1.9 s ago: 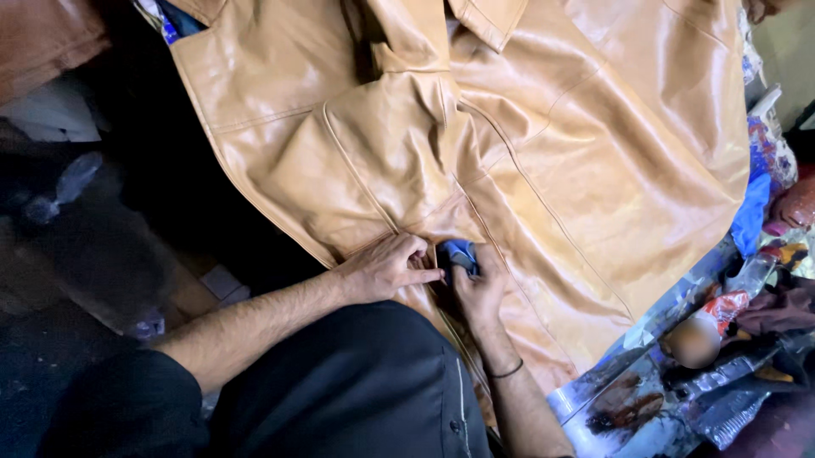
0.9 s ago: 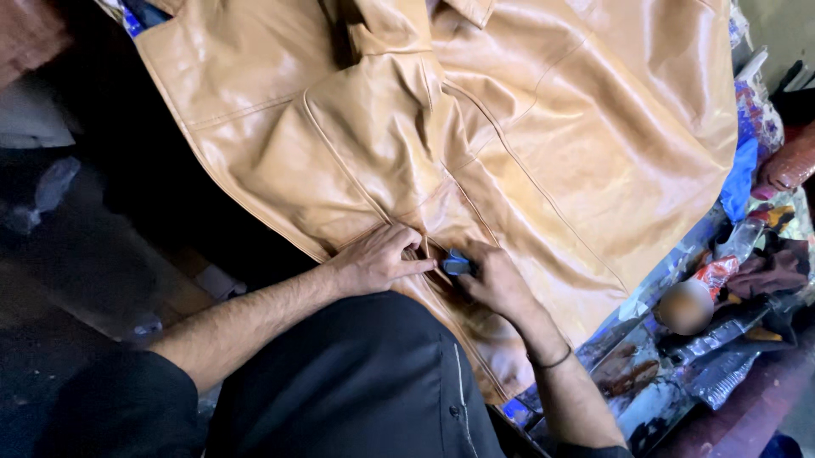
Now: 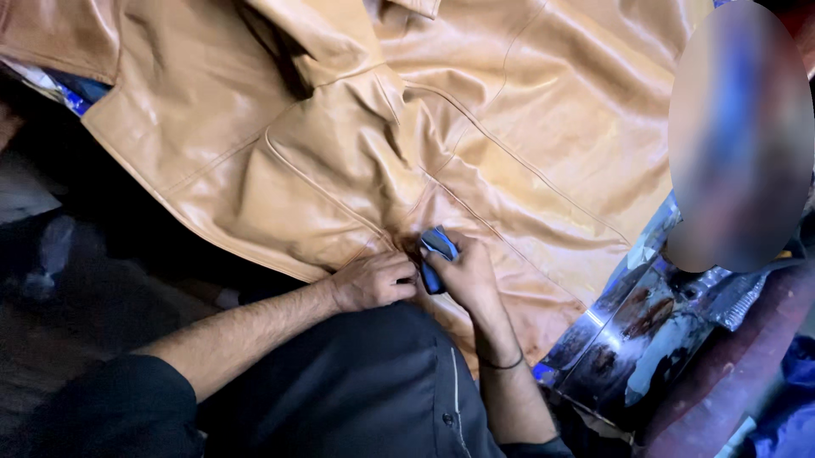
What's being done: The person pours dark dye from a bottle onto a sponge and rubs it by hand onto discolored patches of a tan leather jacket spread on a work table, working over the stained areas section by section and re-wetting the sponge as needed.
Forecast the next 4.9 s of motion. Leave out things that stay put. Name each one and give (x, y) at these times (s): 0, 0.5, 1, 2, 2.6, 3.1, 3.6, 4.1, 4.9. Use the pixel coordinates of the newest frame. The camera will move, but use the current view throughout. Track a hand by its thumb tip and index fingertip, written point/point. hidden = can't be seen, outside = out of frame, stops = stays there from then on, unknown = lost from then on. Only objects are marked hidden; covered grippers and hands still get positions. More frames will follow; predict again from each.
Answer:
blue sponge with dark-stained edge: (437, 257) (497, 291) (430, 250) (378, 234) (419, 256) (459, 315) (531, 271) (563, 348) (596, 314)
left hand: (409, 296)/(406, 287) (401, 286)/(409, 283) (389, 262)/(421, 210) (355, 263)/(371, 189) (362, 265)/(374, 191) (406, 275)/(442, 237) (410, 267)/(439, 222) (409, 259)/(438, 218) (466, 279)/(502, 244)
right hand: (428, 254)/(432, 242) (485, 287)/(496, 283) (435, 267)/(444, 251) (401, 244)/(385, 221) (424, 275)/(420, 248) (481, 331)/(483, 307) (526, 282)/(533, 255) (578, 338)/(592, 340) (584, 315)/(606, 304)

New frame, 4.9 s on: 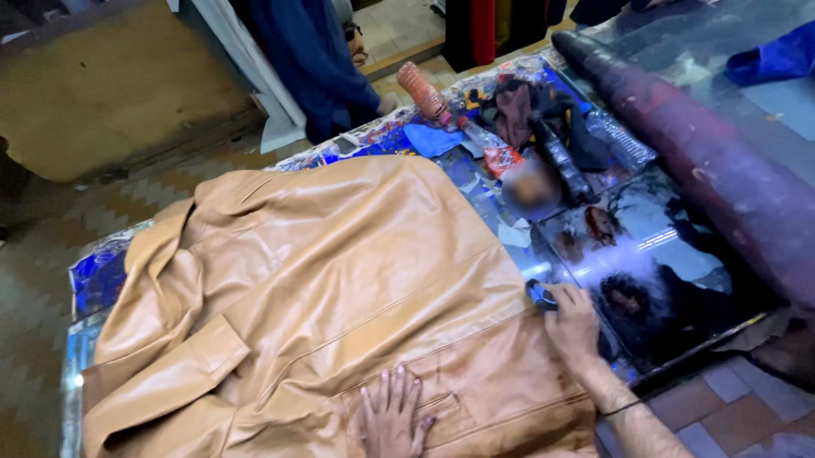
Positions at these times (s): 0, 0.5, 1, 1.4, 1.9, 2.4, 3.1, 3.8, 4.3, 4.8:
blue sponge with dark-stained edge: (541, 296) (525, 349) (530, 335) hidden hidden hidden (553, 325) (610, 302) (596, 302) (593, 302)
dark dye bottle: (560, 162) (560, 162) (560, 162) (567, 159) (534, 229) (518, 220) (490, 221) (560, 339) stops
small black bottle cap: hidden (539, 121) (539, 121) (545, 114) (510, 177) (488, 168) (460, 191) (549, 340) (551, 344) (543, 347)
left hand: (442, 406)/(421, 360) (431, 377)/(416, 352) (585, 148)/(548, 135) (600, 131)/(551, 121) (550, 215)/(524, 187) (540, 213)/(508, 187) (521, 228)/(488, 202) (572, 329)/(558, 293) (579, 335)/(588, 313) (562, 355)/(537, 339)
right hand: (541, 307)/(533, 285) (514, 344)/(510, 331) (516, 311)/(515, 300) outside outside outside (607, 286)/(602, 272) (625, 297)/(616, 280) (607, 294)/(596, 282) (604, 299)/(596, 287)

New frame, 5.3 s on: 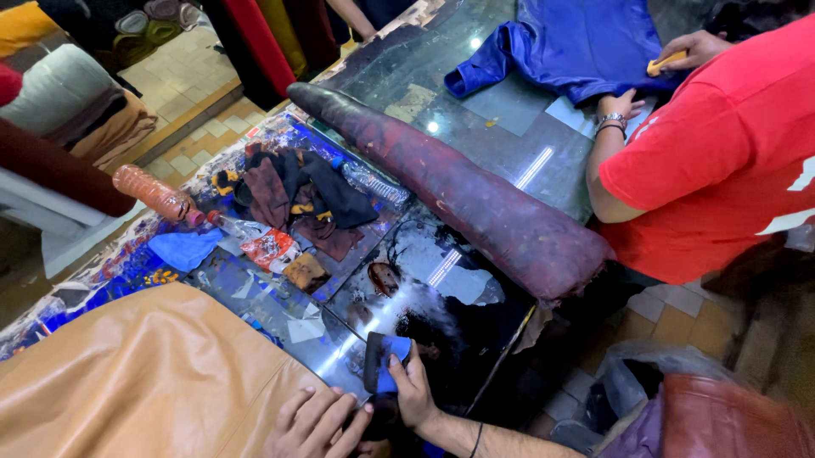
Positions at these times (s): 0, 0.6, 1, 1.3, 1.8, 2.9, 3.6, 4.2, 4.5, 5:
blue sponge with dark-stained edge: (386, 363) (379, 361) (384, 365) (387, 366) (395, 368) (410, 364) (419, 355) (421, 360) stops
dark dye bottle: (381, 417) (381, 410) (385, 414) (390, 412) (392, 415) (404, 419) (416, 425) (417, 430) (418, 432) (419, 436)
left hand: (358, 428)/(362, 407) (371, 423)/(344, 397) (377, 421)/(345, 417) (383, 417)/(354, 419) (370, 409)/(347, 421) (385, 426)/(370, 407) outside/(382, 433) (386, 456)/(372, 433) outside outside/(375, 442)
right hand: (392, 356)/(385, 345) (385, 355)/(378, 349) (389, 359)/(383, 351) (391, 361)/(384, 352) (402, 361)/(395, 350) (416, 362)/(412, 348) (424, 355)/(420, 341) (424, 363)/(419, 347) stops

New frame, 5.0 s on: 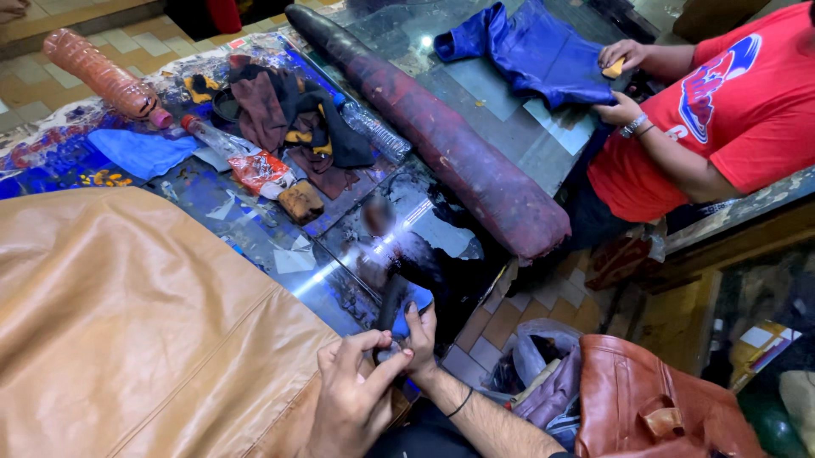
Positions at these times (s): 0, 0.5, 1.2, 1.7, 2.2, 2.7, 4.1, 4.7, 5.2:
blue sponge with dark-stained edge: (405, 305) (403, 310) (404, 309) (405, 304) (409, 304) (397, 314) (499, 183) stops
dark dye bottle: (400, 371) (395, 368) (388, 364) (395, 352) (394, 349) (371, 359) (351, 314) (337, 314) (349, 296)
small black bottle cap: (386, 351) (376, 353) (362, 355) (301, 278) (299, 250) stops
left hand: (393, 382)/(407, 350) (397, 404)/(422, 380) (376, 369)/(365, 349) (323, 282)/(306, 260) (312, 258)/(287, 222) (404, 375)/(360, 341) (372, 317)/(333, 291) (365, 319)/(323, 302) (367, 302)/(332, 270)
right hand: (413, 304)/(406, 292) (409, 307)/(400, 297) (412, 310)/(405, 294) (413, 304)/(406, 292) (416, 305)/(408, 290) (403, 314)/(400, 298) (505, 179)/(503, 171) stops

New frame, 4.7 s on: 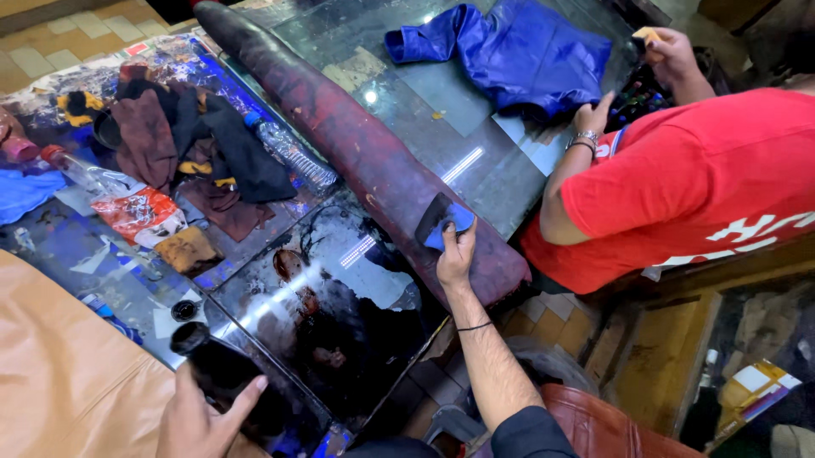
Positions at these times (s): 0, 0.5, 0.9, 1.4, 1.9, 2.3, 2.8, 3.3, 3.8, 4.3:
dark dye bottle: (232, 382) (236, 369) (227, 345) (226, 325) (218, 317) stops
left hand: (265, 388)/(219, 365) (257, 376)/(219, 336) (248, 357)/(221, 314) (249, 332)/(231, 284) (248, 322)/(232, 269) (250, 321)/(234, 269) (249, 320)/(235, 272) (250, 319)/(237, 272) (250, 320)/(240, 274) (251, 318)/(241, 277)

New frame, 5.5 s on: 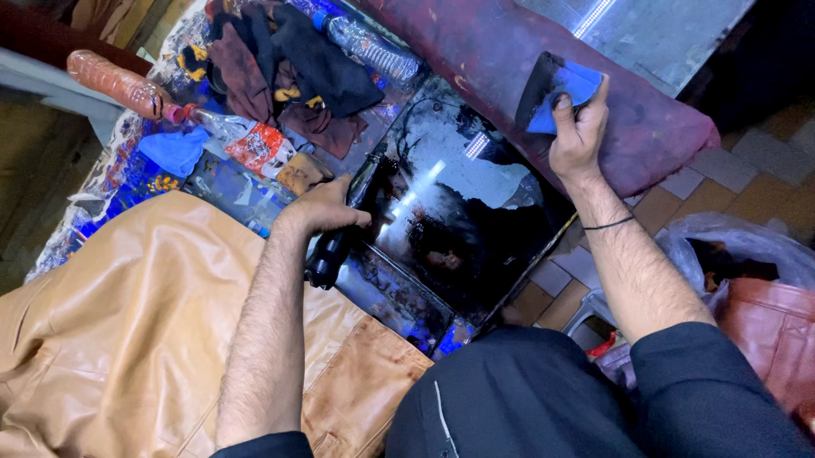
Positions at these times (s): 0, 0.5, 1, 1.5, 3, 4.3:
blue sponge with dark-stained edge: (556, 94) (478, 122) (405, 151) (453, 165) (487, 212) (475, 234)
dark dye bottle: (341, 224) (343, 225) (341, 228) (346, 221) (479, 265) (445, 301)
small black bottle cap: hidden hidden hidden hidden (305, 222) (375, 325)
left hand: (369, 225)/(357, 188) (369, 231)/(355, 176) (373, 240)/(366, 183) (369, 233)/(337, 181) (328, 211)/(308, 199) (382, 338)/(369, 314)
right hand: (559, 84)/(565, 67) (480, 109)/(477, 97) (385, 137)/(385, 140) (457, 149)/(438, 139) (494, 218)/(463, 232) (484, 234)/(471, 223)

